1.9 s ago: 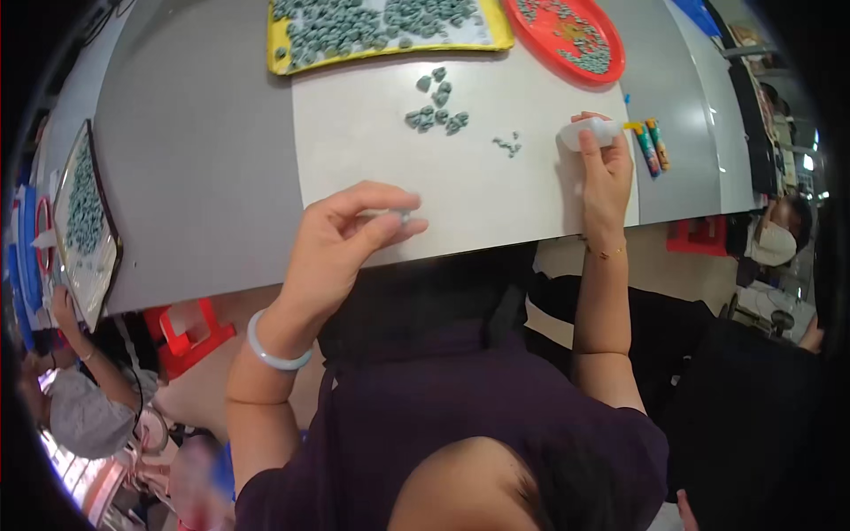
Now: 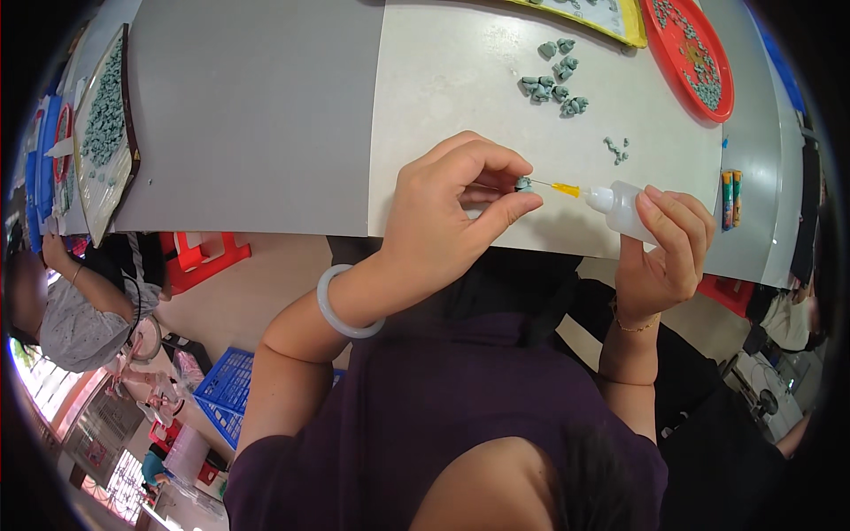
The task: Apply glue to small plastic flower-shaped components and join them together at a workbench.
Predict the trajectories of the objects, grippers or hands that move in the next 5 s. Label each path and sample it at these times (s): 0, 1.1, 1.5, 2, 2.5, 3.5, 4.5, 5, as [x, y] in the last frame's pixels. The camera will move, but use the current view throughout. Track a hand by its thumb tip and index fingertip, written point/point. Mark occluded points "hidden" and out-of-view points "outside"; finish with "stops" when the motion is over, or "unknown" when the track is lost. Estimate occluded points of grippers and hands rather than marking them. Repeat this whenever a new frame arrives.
clear glue bottle with yellow needle tip: [627, 210] [694, 166] stops
teal plastic flower piece: [523, 183] [521, 187] [521, 190] [527, 191] [524, 202] [515, 201] [520, 203] [525, 207]
tiny teal plastic part: hidden hidden [633, 173] [619, 168] [532, 203] hidden hidden hidden
left hand: [531, 200]/[524, 174] [525, 200]/[523, 175] [523, 204]/[525, 175] [530, 206]/[528, 177] [525, 215]/[530, 191] [500, 199]/[515, 183] [503, 197]/[523, 187] [507, 204]/[525, 192]
right hand: [628, 205]/[636, 197] [641, 156]/[639, 145] [644, 180]/[649, 176] [630, 177]/[630, 172] [546, 206]/[549, 200] [523, 207]/[531, 197] [525, 208]/[533, 201] [531, 212]/[540, 200]

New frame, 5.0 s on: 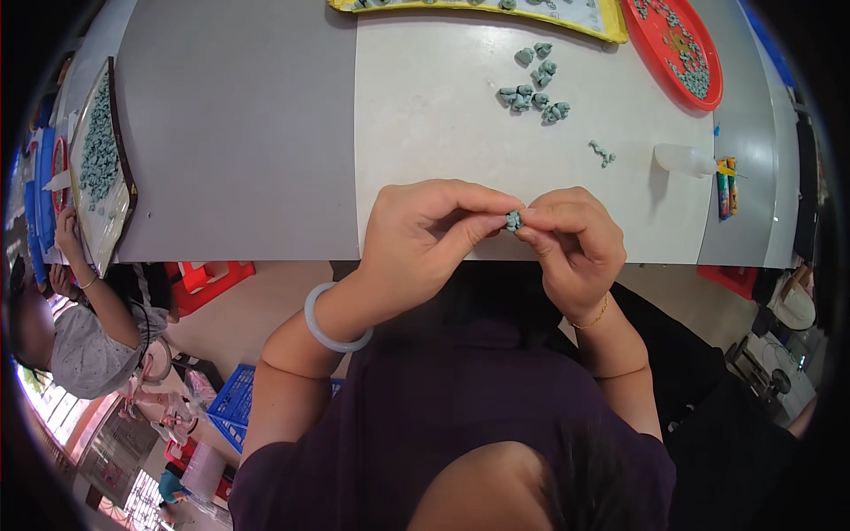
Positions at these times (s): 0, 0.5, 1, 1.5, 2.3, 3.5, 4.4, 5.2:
clear glue bottle with yellow needle tip: [683, 159] [683, 159] [683, 159] [683, 159] [683, 159] [605, 202] [607, 199] [678, 153]
teal plastic flower piece: [525, 56] [525, 56] [525, 56] [525, 56] [509, 194] [492, 178] stops
left hand: [494, 219]/[512, 205] [498, 219]/[515, 206] [499, 235]/[507, 219] outside [502, 198]/[504, 172] [504, 194]/[492, 164] [502, 196]/[493, 167] [494, 196]/[488, 168]
right hand: [520, 223]/[527, 213] [523, 225]/[531, 215] [516, 234]/[530, 224] [521, 223]/[533, 219] [561, 208]/[584, 194] [613, 199]/[614, 181] [613, 193]/[616, 175] [608, 154]/[612, 151]

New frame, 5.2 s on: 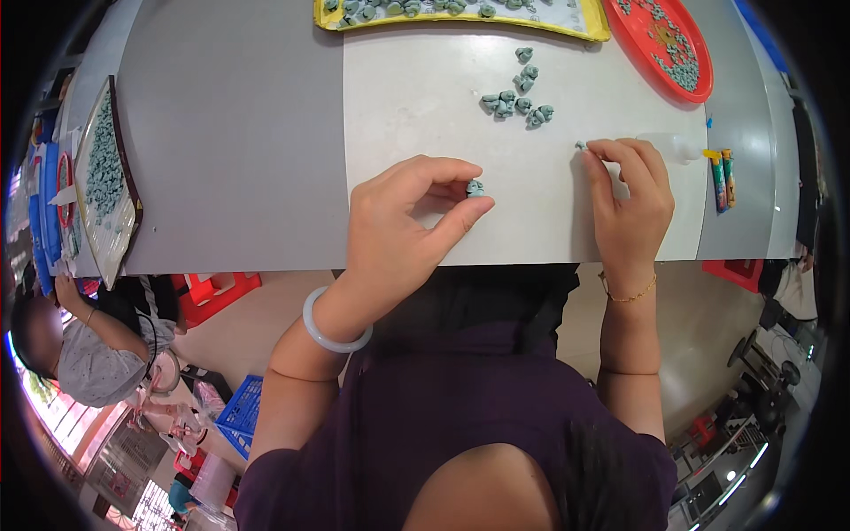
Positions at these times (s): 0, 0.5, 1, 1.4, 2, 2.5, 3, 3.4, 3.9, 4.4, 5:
clear glue bottle with yellow needle tip: [671, 149] [671, 149] [671, 149] [671, 149] [671, 149] [671, 149] [671, 149] [671, 149] [671, 149] [671, 149] [581, 189]
teal plastic flower piece: [489, 102] [489, 102] [489, 102] [489, 102] [489, 102] [489, 102] [489, 102] [489, 102] [489, 102] [442, 138] [465, 173]
tiny teal plastic part: hidden hidden [543, 187] [540, 184] [494, 196] hidden hidden hidden hidden hidden hidden
left hand: [480, 201]/[473, 174] [486, 202]/[480, 172] [488, 203]/[478, 176] [487, 202]/[479, 175] [485, 208]/[489, 180] [482, 216]/[485, 183] [469, 196]/[484, 182] [472, 201]/[481, 185] [459, 65]/[459, 19] [436, 135]/[445, 121] [463, 190]/[463, 154]
right hand: [596, 153]/[600, 150] [562, 165]/[566, 157] [562, 206]/[564, 199] [558, 192]/[560, 188] [507, 200]/[508, 193] [499, 205]/[506, 188] [492, 202]/[498, 194] [496, 198]/[499, 185] [500, 187]/[497, 166] [641, 232]/[672, 220] [578, 197]/[583, 162]

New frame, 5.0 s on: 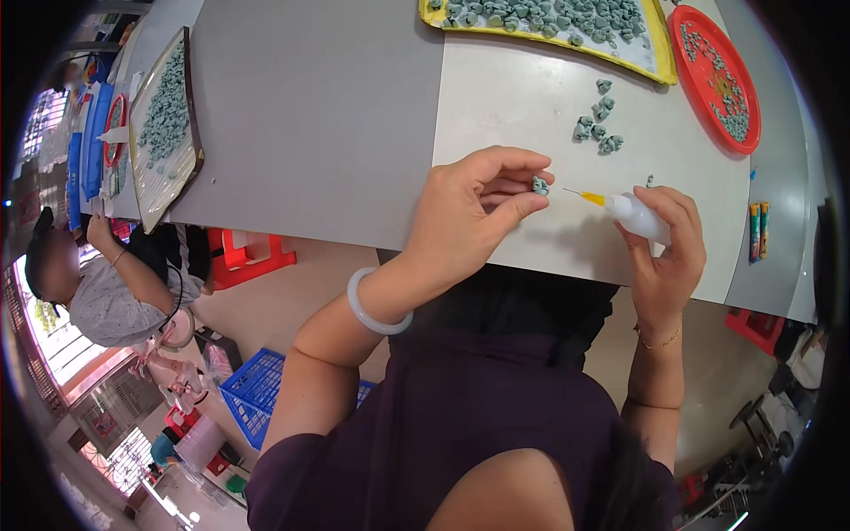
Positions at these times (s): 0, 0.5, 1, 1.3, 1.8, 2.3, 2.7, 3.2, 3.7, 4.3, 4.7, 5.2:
clear glue bottle with yellow needle tip: [639, 216] [631, 218] [632, 220] [635, 218] [729, 199] [722, 192] stops
teal plastic flower piece: [541, 185] [540, 187] [542, 190] [543, 188] [552, 191] [526, 183] [537, 189] [535, 190] [535, 191] [540, 192] [545, 200] [545, 203]
tiny teal plastic part: hidden hidden hidden hidden hidden hidden [653, 184] [651, 190] [656, 210] [591, 213] [553, 200] hidden
left hand: [536, 200]/[541, 167] [539, 201]/[540, 172] [542, 205]/[540, 175] [543, 203]/[542, 175] [545, 204]/[549, 184] [521, 199]/[529, 176] [529, 203]/[537, 175] [525, 204]/[534, 177] [527, 206]/[536, 177] [533, 207]/[542, 175] [541, 211]/[547, 188] [536, 217]/[543, 191]
right hand: [632, 225]/[643, 192] [641, 219]/[638, 195] [640, 220]/[637, 196] [644, 219]/[642, 195] [713, 194]/[720, 179] [654, 202]/[663, 176] [674, 198]/[675, 187] [662, 198]/[663, 192] [668, 222]/[672, 215] [605, 214]/[610, 208] [565, 206]/[570, 199] [550, 209]/[560, 198]

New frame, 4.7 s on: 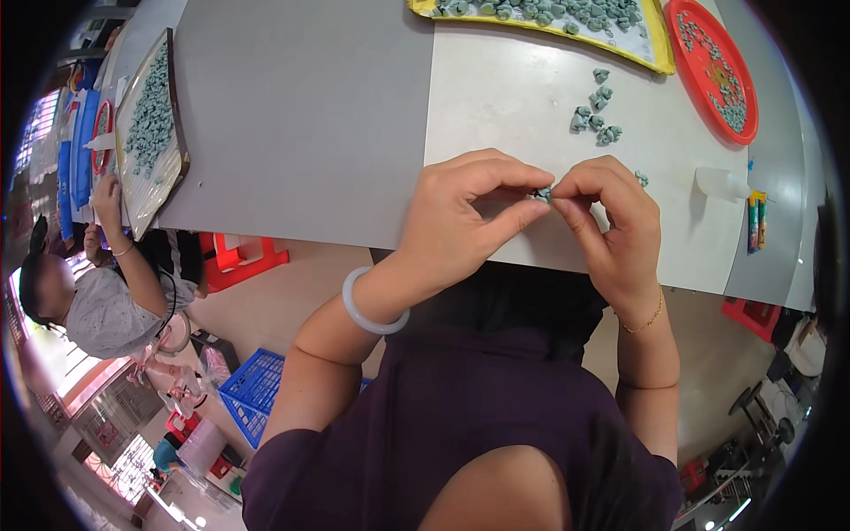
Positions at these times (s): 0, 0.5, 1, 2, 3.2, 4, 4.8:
clear glue bottle with yellow needle tip: [720, 183] [720, 183] [720, 183] [720, 183] [654, 220] [647, 220] [721, 188]
teal plastic flower piece: [583, 113] [583, 113] [583, 113] [584, 113] [555, 187] stops
left hand: [538, 206]/[544, 182] [533, 212]/[540, 185] [524, 193]/[538, 184] [575, 98]/[572, 90] [552, 206]/[556, 178] stops
right hand: [563, 200]/[568, 192] [547, 204]/[558, 191] [542, 204]/[553, 189] [584, 234]/[583, 216] [655, 218]/[664, 195] [655, 219]/[657, 197] [700, 181]/[717, 169]

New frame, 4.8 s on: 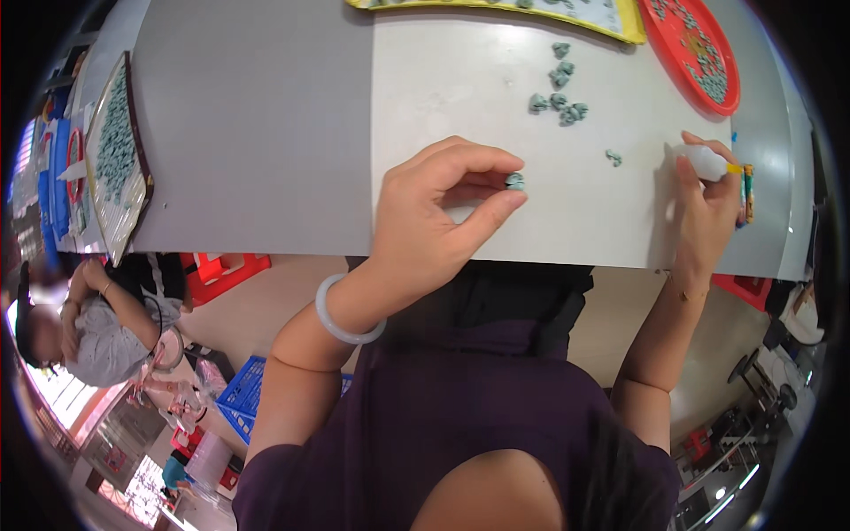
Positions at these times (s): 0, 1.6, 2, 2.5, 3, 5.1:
tiny teal plastic part: hidden hidden [580, 173] [571, 170] [561, 167] [560, 166]
right hand: [680, 156]/[698, 142] [599, 163]/[597, 152] [598, 195]/[593, 188] [593, 177]/[596, 169] [581, 174]/[580, 167] [584, 173]/[582, 166]

